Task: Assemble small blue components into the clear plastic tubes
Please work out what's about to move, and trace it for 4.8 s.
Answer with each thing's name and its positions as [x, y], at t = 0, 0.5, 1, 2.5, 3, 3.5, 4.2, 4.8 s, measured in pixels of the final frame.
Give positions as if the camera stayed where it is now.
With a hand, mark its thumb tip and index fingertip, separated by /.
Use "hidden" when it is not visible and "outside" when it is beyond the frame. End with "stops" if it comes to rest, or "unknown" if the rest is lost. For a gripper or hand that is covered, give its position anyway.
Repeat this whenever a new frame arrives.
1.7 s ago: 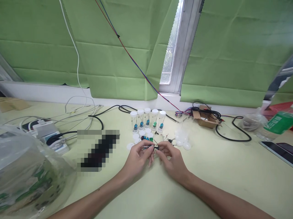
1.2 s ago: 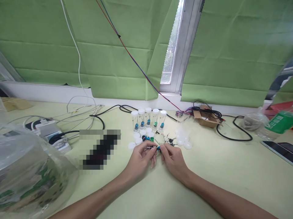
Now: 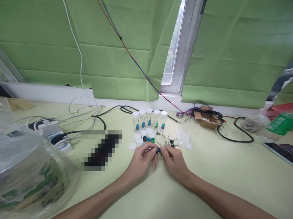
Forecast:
right hand: [162, 147]/[166, 160] [160, 151]/[159, 149] [160, 149]/[163, 159] [161, 149]/[160, 153] [159, 152]/[158, 152] [160, 150]/[164, 161] [158, 153]/[158, 152] [161, 149]/[163, 162]

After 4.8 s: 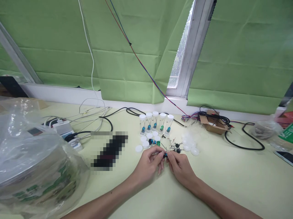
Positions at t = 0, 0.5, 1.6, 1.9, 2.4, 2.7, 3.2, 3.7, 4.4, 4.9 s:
left hand: [166, 152]/[167, 157] [163, 147]/[164, 150] [166, 151]/[166, 156] [163, 148]/[164, 152] [165, 150]/[165, 155] [160, 147]/[165, 152] [161, 145]/[161, 153] [161, 146]/[161, 153] [162, 147]/[163, 155] [160, 145]/[160, 152]
right hand: [168, 152]/[170, 165] [166, 155]/[166, 150] [170, 149]/[170, 164] [165, 156]/[164, 152] [166, 154]/[167, 161] [167, 152]/[170, 163] [166, 154]/[165, 158] [165, 156]/[164, 157] [167, 151]/[170, 165] [164, 157]/[164, 154]

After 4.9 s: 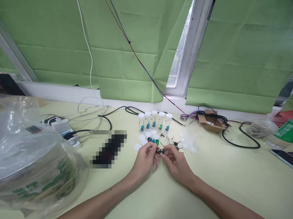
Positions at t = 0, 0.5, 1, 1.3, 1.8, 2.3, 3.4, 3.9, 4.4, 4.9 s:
right hand: [162, 155]/[163, 153] [165, 151]/[167, 162] [162, 154]/[162, 150] [162, 155]/[162, 153] [164, 151]/[168, 164] [161, 156]/[161, 151] [161, 155]/[162, 151] [163, 154]/[163, 160] [166, 150]/[167, 163] [162, 155]/[162, 155]

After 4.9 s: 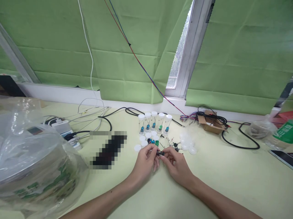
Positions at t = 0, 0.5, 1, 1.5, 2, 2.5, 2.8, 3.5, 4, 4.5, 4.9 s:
right hand: [162, 156]/[162, 156] [165, 152]/[168, 166] [160, 157]/[161, 153] [163, 154]/[167, 165] [164, 153]/[164, 161] [162, 155]/[162, 160] [164, 152]/[168, 166] [162, 157]/[161, 154] [163, 154]/[166, 165] [163, 154]/[163, 159] [162, 156]/[162, 158]

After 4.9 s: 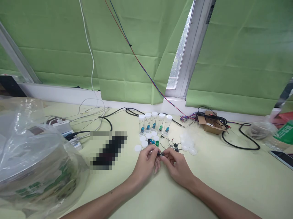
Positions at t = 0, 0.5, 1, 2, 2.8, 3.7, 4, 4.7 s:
blue and black component with wire leads: [161, 154] [163, 155] [162, 154] [163, 156] [164, 156] [166, 155] [167, 157] [165, 162]
left hand: [159, 147]/[160, 155] [162, 148]/[162, 157] [160, 147]/[161, 154] [162, 149]/[161, 157] [167, 164]/[167, 171] [161, 164]/[172, 169] [164, 162]/[169, 167] [181, 121]/[186, 121]
right hand: [162, 157]/[162, 159] [164, 155]/[168, 165] [162, 156]/[162, 157] [166, 151]/[164, 156] [168, 152]/[166, 158] [169, 151]/[167, 154] [170, 152]/[169, 156] [164, 160]/[165, 166]

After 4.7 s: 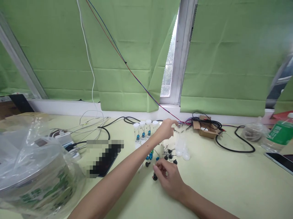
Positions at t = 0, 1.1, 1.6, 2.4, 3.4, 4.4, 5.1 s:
blue and black component with wire leads: [157, 168] [156, 169] [157, 164] stops
clear plastic tube: [175, 130] [170, 134] [148, 150] [150, 162] [155, 164] stops
left hand: [173, 128]/[178, 127] [175, 129]/[173, 123] [150, 150]/[153, 141] [152, 163]/[159, 155] [157, 167]/[162, 156] stops
right hand: [155, 167]/[157, 173] [156, 166]/[158, 174] [164, 158]/[163, 165] [170, 162]/[166, 160] [164, 156]/[165, 161] [165, 155]/[166, 159] [165, 155]/[167, 163]

